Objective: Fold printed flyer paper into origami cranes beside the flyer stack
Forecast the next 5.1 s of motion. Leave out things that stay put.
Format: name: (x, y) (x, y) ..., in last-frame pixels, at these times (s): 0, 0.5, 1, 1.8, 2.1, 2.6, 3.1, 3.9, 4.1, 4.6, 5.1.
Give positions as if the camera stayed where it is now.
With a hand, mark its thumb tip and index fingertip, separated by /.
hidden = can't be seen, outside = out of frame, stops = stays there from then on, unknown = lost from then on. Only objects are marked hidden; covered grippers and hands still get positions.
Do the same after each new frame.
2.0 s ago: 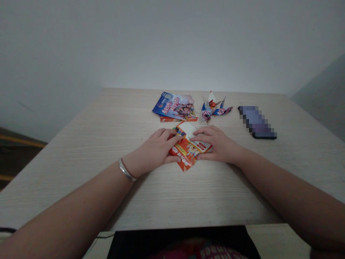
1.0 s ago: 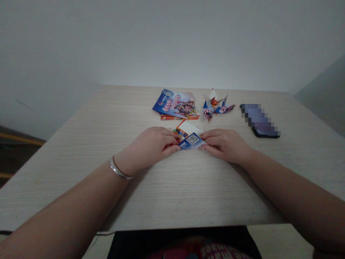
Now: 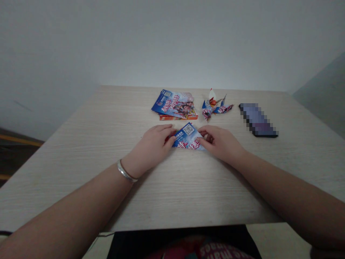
blue and orange square flyer sheet: (189, 138) (189, 138) (191, 140) (190, 137) (190, 141) (191, 142) (183, 132) (181, 133) (181, 133) (183, 137) (185, 141)
left hand: (176, 138)/(177, 133) (180, 141)/(178, 131) (185, 145)/(182, 132) (176, 138)/(174, 128) (180, 139)/(180, 140) (180, 138)/(185, 133) (172, 130)/(175, 132) (170, 128)/(171, 132) (169, 127)/(169, 134) (176, 132)/(177, 134) (179, 135)/(178, 142)
right hand: (197, 140)/(196, 136) (192, 146)/(194, 131) (199, 137)/(198, 140) (200, 139)/(201, 142) (199, 137)/(199, 140) (195, 135)/(195, 131) (195, 141)/(193, 132) (195, 140)/(193, 134) (195, 137)/(194, 139) (192, 140)/(189, 141) (193, 139)/(197, 149)

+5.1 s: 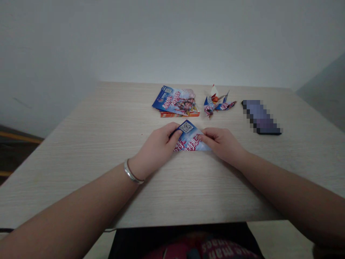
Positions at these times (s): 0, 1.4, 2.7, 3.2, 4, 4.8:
blue and orange square flyer sheet: (189, 138) (195, 144) (196, 147) (202, 142) (202, 135) (201, 135)
left hand: (182, 132)/(181, 139) (186, 137)/(193, 125) (187, 138)/(195, 129) (184, 137)/(184, 136) (182, 128)/(179, 129) (181, 129)/(180, 127)
right hand: (196, 136)/(201, 146) (195, 132)/(196, 125) (194, 132)/(194, 130) (202, 126)/(206, 127) (210, 118)/(214, 121) (210, 120)/(210, 120)

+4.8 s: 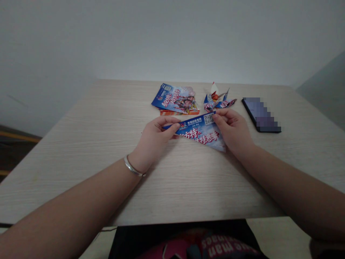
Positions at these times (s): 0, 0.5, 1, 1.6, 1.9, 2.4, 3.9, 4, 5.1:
blue and orange square flyer sheet: (201, 131) (202, 131) (203, 129) (204, 127) (203, 125) (200, 123) (203, 137) (200, 136) (207, 136)
left hand: (180, 125)/(180, 123) (181, 125)/(183, 123) (181, 124)/(183, 119) (181, 124)/(182, 121) (181, 125)/(182, 120) (179, 125)/(180, 118) (182, 158)/(190, 141) (181, 155)/(189, 139) (187, 155)/(194, 141)
right hand: (210, 116)/(210, 116) (206, 118)/(205, 124) (210, 116)/(211, 125) (212, 115)/(212, 119) (210, 117)/(209, 116) (206, 124)/(205, 121) (215, 152)/(202, 148) (213, 151)/(202, 147) (213, 130)/(218, 134)

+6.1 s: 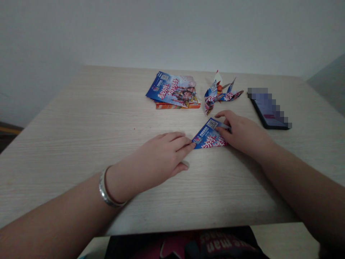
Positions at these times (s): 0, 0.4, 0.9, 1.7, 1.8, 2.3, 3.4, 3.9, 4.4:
blue and orange square flyer sheet: (211, 136) (211, 136) (211, 136) (214, 129) (213, 130) (211, 132) stops
left hand: (188, 166)/(194, 147) (187, 168)/(195, 147) (183, 168)/(193, 149) (184, 166)/(193, 143) (186, 167)/(194, 142) (189, 168)/(196, 142) (186, 172)/(193, 145) (187, 171)/(193, 146) (181, 162)/(186, 149)
right hand: (217, 128)/(215, 120) (218, 127)/(212, 123) (218, 127)/(211, 121) (218, 120)/(221, 116) (219, 119)/(222, 120) (213, 126)/(222, 127) (213, 122)/(220, 124) stops

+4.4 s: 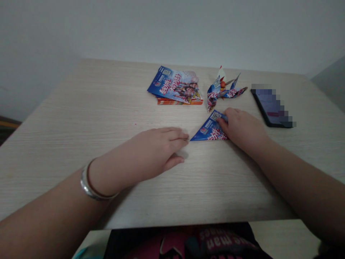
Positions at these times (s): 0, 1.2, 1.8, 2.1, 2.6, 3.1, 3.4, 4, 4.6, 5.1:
blue and orange square flyer sheet: (213, 128) (214, 128) (213, 128) (214, 128) (214, 128) (214, 127) (215, 128) (210, 130) (205, 127) (205, 127)
left hand: (183, 157)/(189, 145) (196, 163)/(202, 139) (197, 161)/(203, 139) (198, 160)/(203, 139) (198, 161)/(204, 140) (198, 161)/(205, 141) (194, 164)/(203, 142) (187, 148)/(194, 129) (190, 162)/(199, 139) (192, 158)/(199, 139)
right hand: (218, 119)/(223, 120) (217, 118)/(223, 119) (219, 117)/(221, 110) (223, 116)/(219, 115) (223, 118)/(218, 116) (207, 137)/(219, 118) (210, 138)/(220, 118) (205, 138)/(214, 117) (212, 136)/(219, 119) (231, 137)/(239, 130)

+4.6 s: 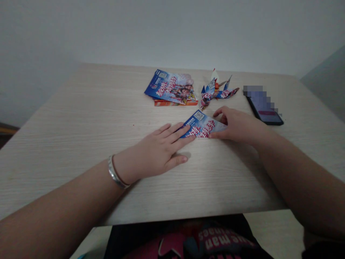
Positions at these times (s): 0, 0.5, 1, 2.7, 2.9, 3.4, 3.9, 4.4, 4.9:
blue and orange square flyer sheet: (200, 127) (200, 126) (199, 126) (185, 124) (185, 124) (189, 126) (188, 122) (192, 122) (186, 120)
left hand: (187, 159)/(195, 138) (188, 155)/(195, 138) (183, 150)/(190, 138) unknown
right hand: (207, 135)/(213, 119) (225, 135)/(232, 129) (236, 136)/(235, 136) (219, 132)/(210, 135) (222, 131)/(213, 134) (210, 135)/(212, 131) (203, 129)/(199, 129) (199, 130)/(198, 133) (212, 124)/(210, 126)

